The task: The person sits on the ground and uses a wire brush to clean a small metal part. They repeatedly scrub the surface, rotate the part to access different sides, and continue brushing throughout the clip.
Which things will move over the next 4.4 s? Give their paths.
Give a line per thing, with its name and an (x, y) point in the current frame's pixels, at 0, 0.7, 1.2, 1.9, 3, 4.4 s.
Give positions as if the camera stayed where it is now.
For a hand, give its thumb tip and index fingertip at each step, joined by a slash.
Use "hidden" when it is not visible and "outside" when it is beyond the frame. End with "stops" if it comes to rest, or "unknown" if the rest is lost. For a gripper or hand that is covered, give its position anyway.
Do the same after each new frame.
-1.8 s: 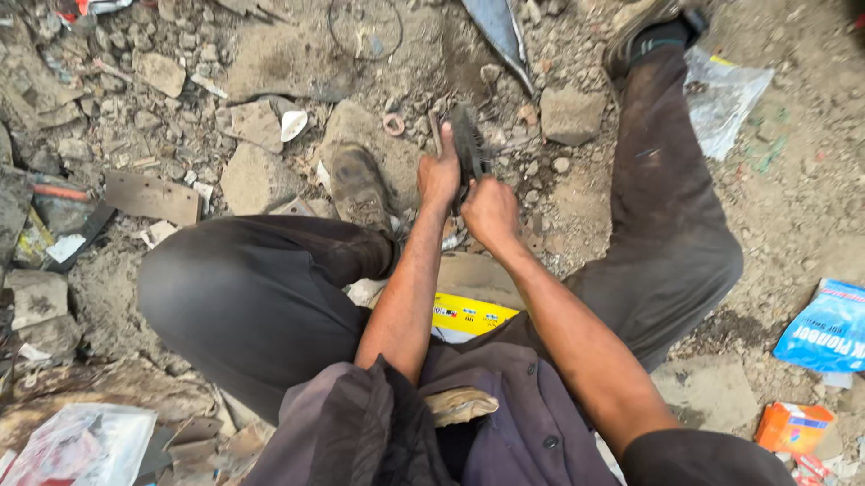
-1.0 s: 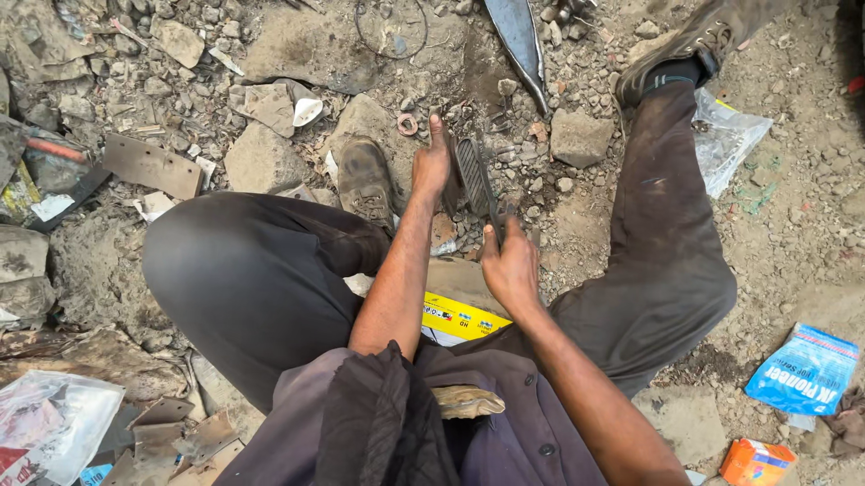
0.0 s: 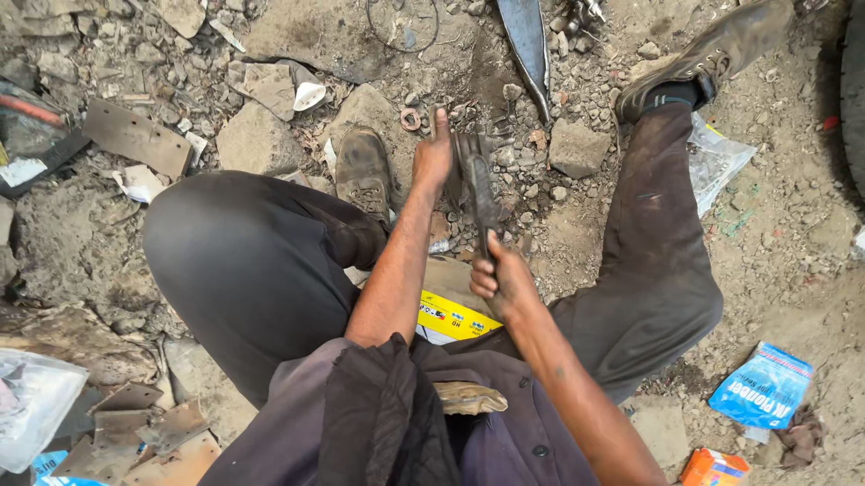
black wire brush: (482, 213) (474, 222) (462, 186) (534, 200) (495, 200) (559, 195)
round flanged metal hub: (462, 157) (460, 151) (456, 156) (455, 160) (449, 195) (488, 201)
left hand: (438, 114)/(452, 155) (437, 113)/(442, 156) (433, 124)/(439, 168) (420, 116)/(425, 156) (457, 145)/(462, 170) (489, 195)/(471, 172)
right hand: (491, 234)/(483, 251) (482, 236)/(471, 247) (475, 197)/(462, 211) (536, 225)/(517, 237) (489, 212)/(479, 222) (548, 207)/(529, 210)

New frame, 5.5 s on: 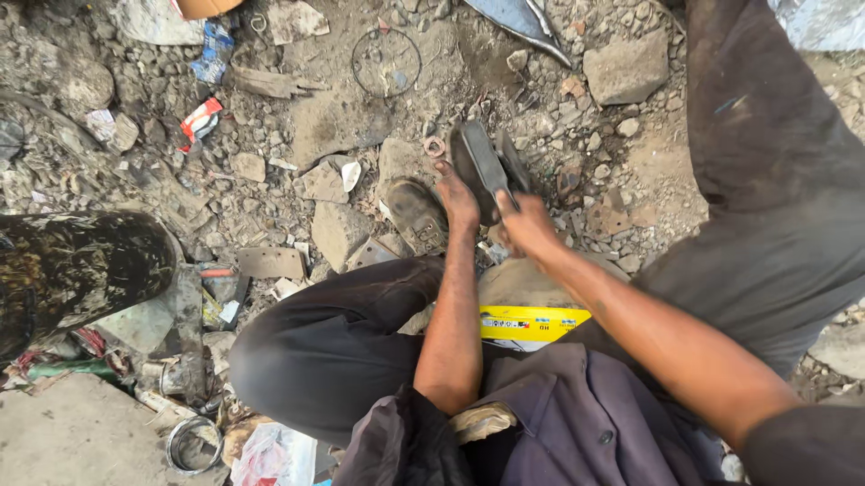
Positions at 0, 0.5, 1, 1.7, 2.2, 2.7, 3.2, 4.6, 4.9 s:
black wire brush: (493, 175) (496, 167) (514, 151) (523, 176) (538, 163) (551, 131) (521, 161) (536, 217) (531, 192)
round flanged metal hub: (484, 175) (491, 184) (495, 180) (490, 165) (482, 167) (493, 166) (487, 160) (496, 151) (516, 173)
left hand: (442, 164)/(456, 191) (437, 168)/(456, 168) (444, 166)/(457, 176) (439, 152)/(460, 160) (428, 154)/(456, 179) (446, 146)/(472, 160) (444, 136)/(477, 157) (455, 128)/(485, 148) (477, 132)/(498, 159)
right hand: (501, 196)/(499, 219) (501, 182)/(497, 205) (519, 159)/(518, 177) (538, 181)/(524, 199) (547, 178)/(533, 199) (545, 181)/(539, 192) (527, 200)/(524, 203) (547, 245)/(554, 246) (544, 227)/(543, 221)

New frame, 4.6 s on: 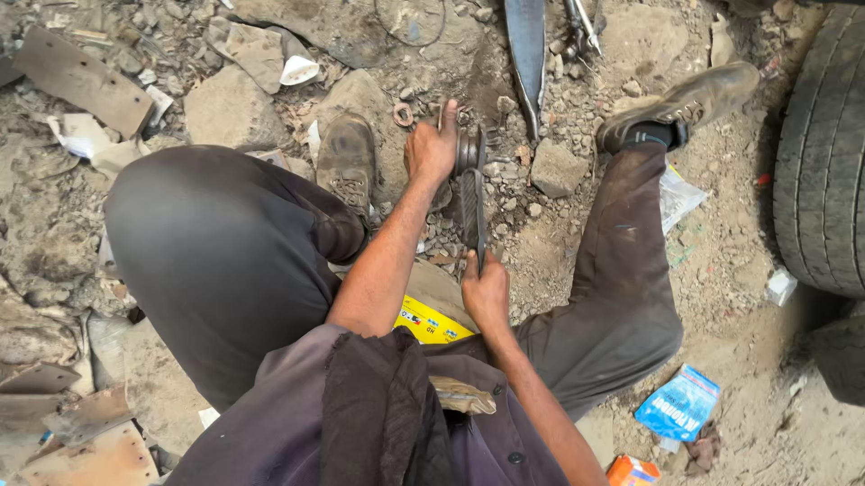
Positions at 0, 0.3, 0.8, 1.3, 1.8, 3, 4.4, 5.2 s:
black wire brush: (473, 225) (470, 204) (484, 192) (485, 199) (483, 200) (481, 199) (472, 160) (470, 195)
round flanged metal hub: (464, 151) (465, 181) (466, 171) (463, 173) (462, 175) (458, 175) (456, 150) (456, 146)
left hand: (450, 106)/(452, 142) (463, 124)/(455, 159) (461, 120)/(440, 164) (448, 122)/(446, 164) (447, 124)/(444, 167) (442, 122)/(440, 166) (450, 98)/(443, 143) (439, 97)/(434, 141)
right hand: (471, 254)/(470, 258) (465, 238)/(463, 233) (474, 225)/(476, 231) (475, 232)/(476, 236) (475, 233)/(477, 236) (475, 234)/(475, 236) (473, 178)/(475, 186) (472, 215)/(475, 225)

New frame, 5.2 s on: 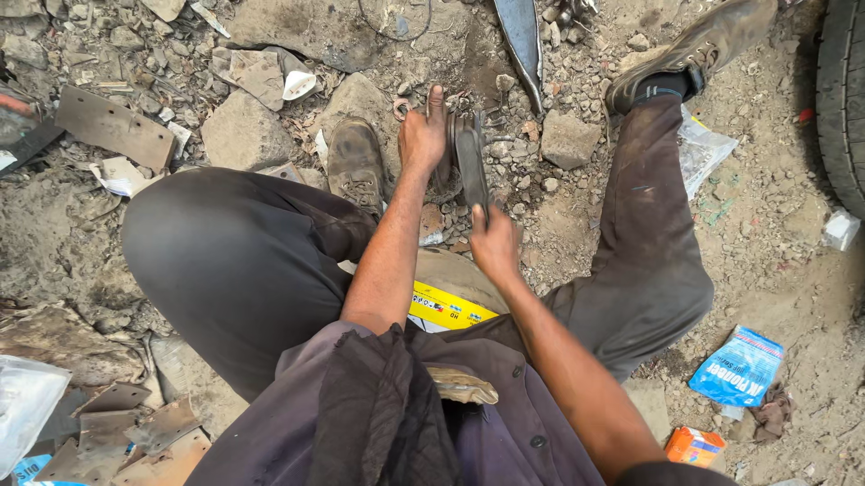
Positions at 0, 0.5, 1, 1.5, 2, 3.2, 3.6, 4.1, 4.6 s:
black wire brush: (473, 186) (468, 211) (468, 167) (477, 220) (476, 155) (478, 158) (453, 245) (472, 218) (476, 219)
left hand: (436, 91)/(435, 135) (437, 90)/(441, 129) (434, 98)/(438, 131) (431, 96)/(428, 142) (459, 111)/(449, 135) (454, 119)/(445, 144) (442, 105)/(443, 140) (431, 104)/(435, 143) (432, 101)/(435, 144)
right hand: (477, 206)/(481, 216) (473, 230)/(476, 234) (471, 192)/(470, 200) (479, 242)/(484, 249) (471, 174)/(475, 179) (487, 153)/(471, 173) (469, 235)/(454, 263) (456, 250)/(458, 248) (471, 251)/(494, 232)

